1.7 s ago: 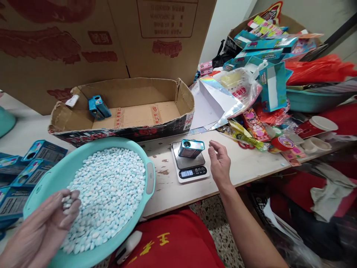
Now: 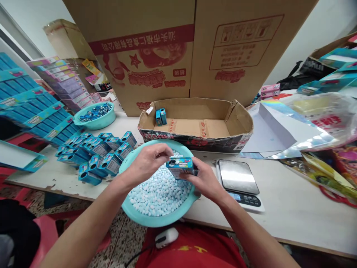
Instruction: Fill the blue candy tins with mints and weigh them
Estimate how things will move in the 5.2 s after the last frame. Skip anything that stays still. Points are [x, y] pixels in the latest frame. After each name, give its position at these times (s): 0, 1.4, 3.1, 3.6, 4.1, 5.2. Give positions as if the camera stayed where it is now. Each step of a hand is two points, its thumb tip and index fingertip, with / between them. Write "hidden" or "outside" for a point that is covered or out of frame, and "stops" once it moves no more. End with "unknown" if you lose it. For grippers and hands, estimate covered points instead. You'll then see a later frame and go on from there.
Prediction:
blue candy tin: [180, 167] [59, 193] hidden hidden hidden hidden
blue candy tin: [163, 116] [163, 116] hidden hidden hidden [163, 162]
left hand: [171, 156]/[173, 158] [63, 190]/[42, 197] [151, 187]/[147, 182] [159, 172]/[146, 166] [174, 180]/[167, 172] [142, 141]/[142, 150]

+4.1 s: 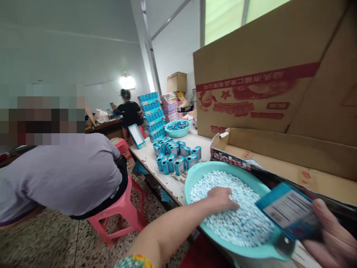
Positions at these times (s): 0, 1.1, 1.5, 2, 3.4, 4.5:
blue candy tin: hidden [232, 182] [234, 184] [233, 182] [257, 203] [236, 184]
left hand: [240, 208]/[232, 197] [223, 153]/[219, 160] [227, 150]/[224, 159] [230, 149]/[229, 159] [227, 181]/[223, 183] [237, 151]/[231, 158]

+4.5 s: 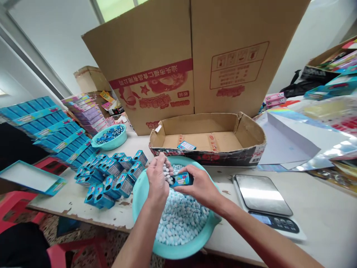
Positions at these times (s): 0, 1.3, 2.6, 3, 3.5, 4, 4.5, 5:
blue candy tin: [181, 180] [229, 180] [267, 184] stops
blue candy tin: [187, 147] [187, 147] [181, 134] [229, 152] [236, 230] [200, 192] [181, 189] [182, 188]
left hand: [168, 153]/[166, 160] [181, 183]/[177, 182] [180, 210]/[182, 195] [179, 202]/[180, 197] [164, 177]/[168, 175] [162, 165]/[163, 169] [166, 159]/[164, 167] [166, 160]/[165, 169]
right hand: [177, 188]/[179, 176] [226, 184]/[228, 170] [177, 132]/[182, 133] [238, 150]/[228, 142] [241, 233]/[240, 212] [202, 195]/[206, 182] [174, 196]/[178, 182] [174, 196]/[178, 182]

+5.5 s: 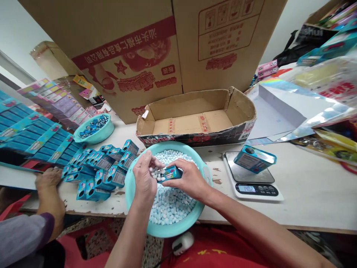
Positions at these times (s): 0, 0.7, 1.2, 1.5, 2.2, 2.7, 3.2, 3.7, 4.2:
blue candy tin: [170, 174] [188, 168] [187, 163] [177, 169] [173, 170] [173, 171] [172, 169] [195, 175] [244, 210]
left hand: [151, 151]/[155, 161] [160, 149]/[161, 153] unknown
right hand: [163, 183]/[166, 170] [178, 175]/[182, 161] [180, 164]/[185, 152] [170, 177]/[173, 165] [165, 179]/[168, 164] [166, 179]/[169, 164] [166, 178]/[169, 163] [196, 187]/[200, 165] [248, 217]/[253, 201]

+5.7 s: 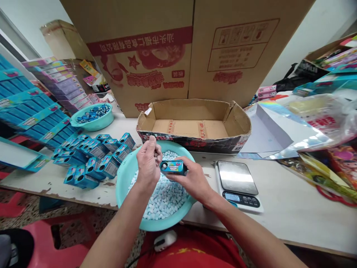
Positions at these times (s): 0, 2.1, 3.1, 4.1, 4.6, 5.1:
blue candy tin: [173, 167] [243, 168] [175, 171] [210, 161] [245, 170] [245, 170]
right hand: [167, 175]/[171, 164] [275, 177]/[271, 175] [172, 178]/[176, 168] [210, 165]/[215, 156] [258, 174]/[267, 164] [295, 188]/[292, 188]

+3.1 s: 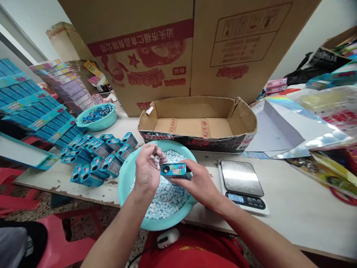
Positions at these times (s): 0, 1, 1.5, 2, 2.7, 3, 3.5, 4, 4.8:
blue candy tin: [175, 171] [211, 161] [249, 170] [249, 170] [249, 170] [239, 163] [185, 158] [178, 160] [109, 174]
left hand: [155, 145]/[156, 148] [154, 150]/[153, 150] [161, 171]/[156, 172] [161, 174]/[159, 175] [160, 177]/[159, 177] [165, 174]/[162, 172] [157, 155]/[166, 154] [159, 165]/[158, 155] [116, 177]/[100, 170]
right hand: [172, 179]/[175, 169] [211, 166]/[216, 156] [263, 175]/[273, 164] [304, 190]/[300, 190] [278, 179]/[278, 173] [243, 168]/[246, 161] [183, 163]/[181, 152] [179, 164]/[179, 154] [222, 208]/[226, 197]

